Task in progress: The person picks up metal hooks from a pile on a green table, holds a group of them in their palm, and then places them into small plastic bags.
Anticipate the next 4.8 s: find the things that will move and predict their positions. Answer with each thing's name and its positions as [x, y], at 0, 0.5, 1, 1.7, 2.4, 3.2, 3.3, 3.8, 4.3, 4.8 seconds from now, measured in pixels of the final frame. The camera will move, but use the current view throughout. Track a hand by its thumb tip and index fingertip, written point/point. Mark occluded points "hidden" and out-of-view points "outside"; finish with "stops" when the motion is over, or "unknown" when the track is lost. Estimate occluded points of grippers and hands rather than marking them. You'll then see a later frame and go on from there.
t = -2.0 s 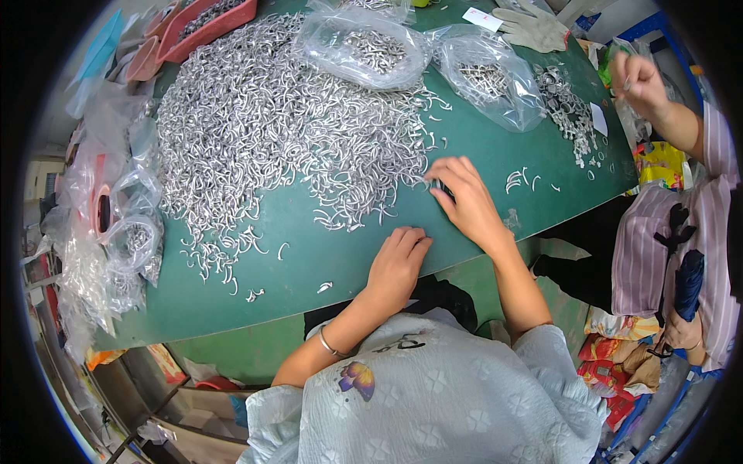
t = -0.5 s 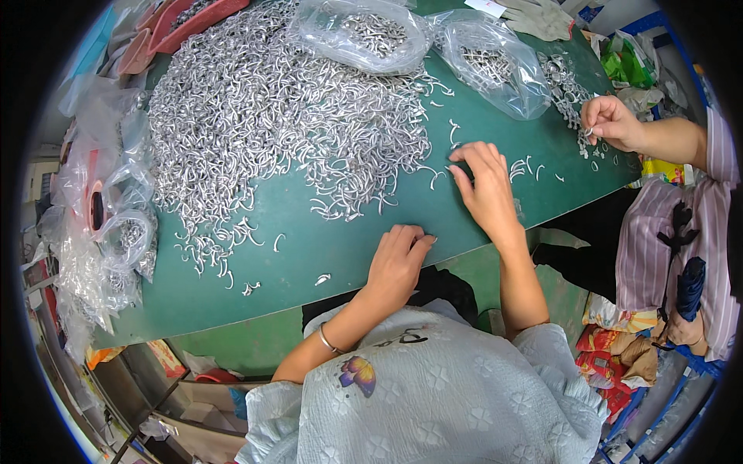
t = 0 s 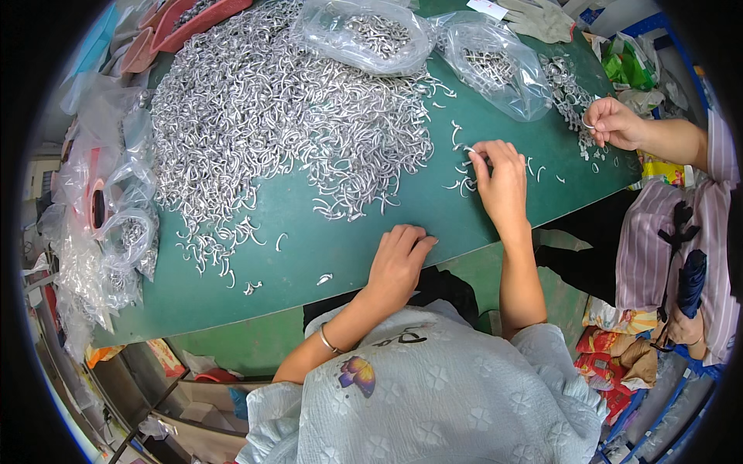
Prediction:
curved silver hook: hidden hidden hidden hidden [500, 115] [500, 115] [500, 115] [495, 113] [507, 130] [507, 128]
handful of silver hooks: hidden hidden hidden [415, 147] [415, 150] [443, 135] stops
right hand: [469, 157]/[472, 156] [466, 165]/[470, 151] [432, 175]/[434, 160] [414, 152]/[408, 136] [421, 154]/[419, 144] [452, 126]/[440, 113] [460, 129]/[447, 113] [497, 115]/[506, 116] [508, 123]/[504, 130] [455, 168]/[461, 137]

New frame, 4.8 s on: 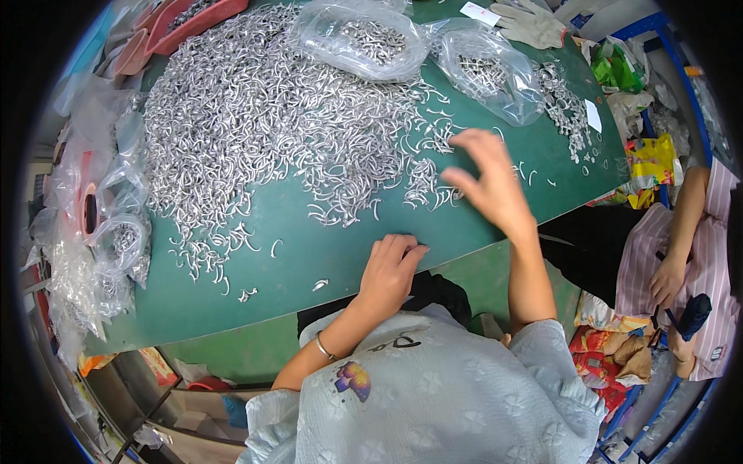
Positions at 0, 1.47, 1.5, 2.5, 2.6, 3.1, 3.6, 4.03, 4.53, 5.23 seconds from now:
handful of silver hooks: [437, 136] [437, 136] [437, 136] [437, 136] [437, 136] [437, 136] [437, 136] [437, 136] [437, 136] [442, 164]
right hand: [449, 173]/[455, 142] [457, 194]/[460, 185] [451, 203]/[454, 193] [438, 205]/[445, 200] [437, 218]/[442, 213] [429, 193]/[428, 181] [434, 189]/[434, 177] [451, 170]/[452, 167] [422, 188]/[427, 181] [441, 169]/[441, 157]

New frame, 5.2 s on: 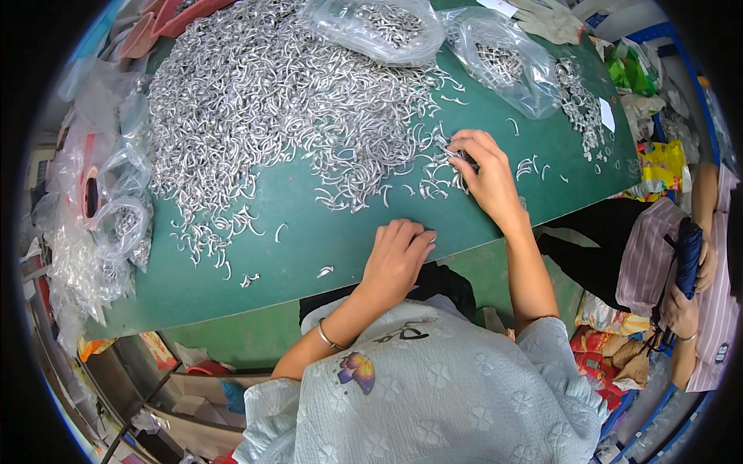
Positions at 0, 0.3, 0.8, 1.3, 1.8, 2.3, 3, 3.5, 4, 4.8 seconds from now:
handful of silver hooks: [455, 153] [465, 161] [463, 164] [448, 159] [448, 157] [457, 170] [457, 170] [478, 162] [468, 165] [468, 165]
right hand: [453, 158]/[453, 146] [468, 143]/[458, 137] [452, 170]/[458, 153] [461, 163]/[469, 142] [442, 166]/[448, 131] [467, 140]/[472, 121] [473, 161]/[479, 137] [482, 154]/[477, 144] [481, 172]/[484, 157] [446, 224]/[447, 212]

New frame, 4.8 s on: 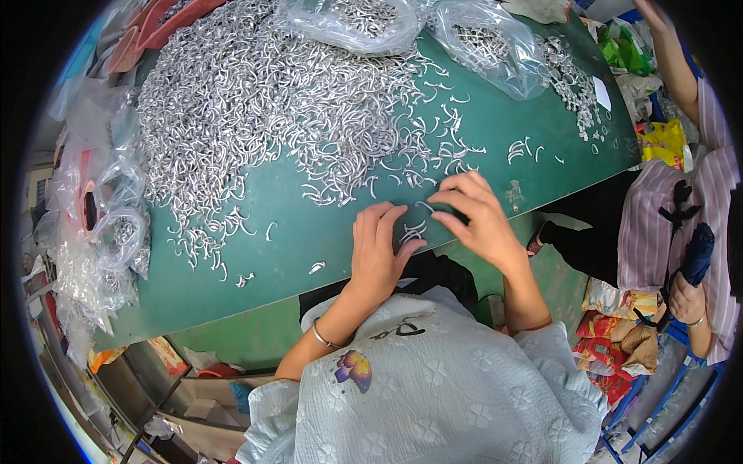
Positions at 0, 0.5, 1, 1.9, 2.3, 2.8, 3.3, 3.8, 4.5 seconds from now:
handful of silver hooks: [448, 148] [448, 148] [448, 148] [448, 148] [411, 168] [393, 176] stops
small bunch of silver hooks: [412, 233] hidden hidden hidden hidden hidden hidden hidden [393, 227]
left hand: [419, 242]/[406, 205] [417, 240]/[427, 218] [416, 238]/[423, 223] [415, 238]/[423, 225] [415, 238]/[423, 225] [416, 238]/[424, 225] [417, 239]/[425, 226] [408, 238]/[413, 223] [410, 243]/[412, 222]
right hand: [438, 212]/[438, 200] [467, 183]/[477, 164] [459, 163]/[466, 144] [458, 159]/[462, 146] [428, 172]/[424, 152] [444, 109]/[440, 93] [461, 116]/[468, 108] [451, 162]/[458, 152] [449, 146]/[454, 140]

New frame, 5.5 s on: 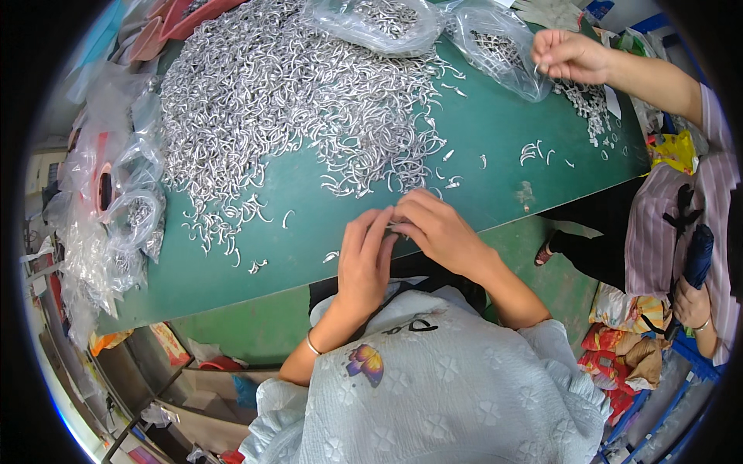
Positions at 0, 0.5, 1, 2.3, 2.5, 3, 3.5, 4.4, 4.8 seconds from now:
handful of silver hooks: hidden hidden hidden hidden hidden hidden hidden [421, 157] [473, 128]
left hand: [389, 239]/[389, 207] [385, 229]/[387, 211] [386, 227]/[389, 212] [389, 224]/[394, 209] [386, 222]/[390, 201] [379, 225]/[376, 200] [388, 225]/[390, 216] [387, 237]/[395, 222] [392, 242]/[401, 229]
right hand: [397, 228]/[400, 217] [415, 226]/[411, 204] [427, 224]/[431, 217] [453, 199]/[456, 190] [422, 232]/[421, 217] [406, 235]/[404, 219] [425, 209]/[430, 207] [404, 207]/[401, 162] [466, 125]/[463, 110]

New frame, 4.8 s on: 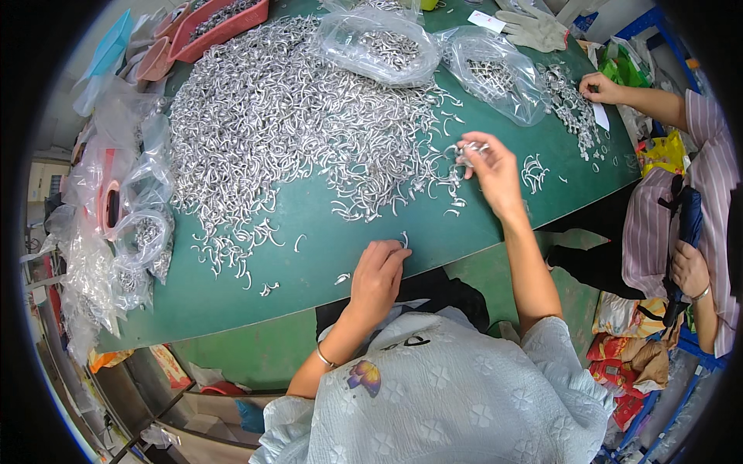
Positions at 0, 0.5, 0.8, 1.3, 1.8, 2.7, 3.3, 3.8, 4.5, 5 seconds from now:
handful of silver hooks: [470, 152] [457, 162] [444, 177] [437, 174] [453, 184] [454, 176] [443, 180] [460, 171] [457, 161] [457, 161]
right hand: [463, 150]/[460, 136] [422, 208]/[418, 179] [442, 177]/[440, 171] [423, 202]/[420, 187] [451, 172]/[451, 155] [446, 171]/[446, 160] [444, 184]/[443, 174] [450, 173]/[450, 162] [475, 186]/[478, 174] [459, 174]/[463, 158]

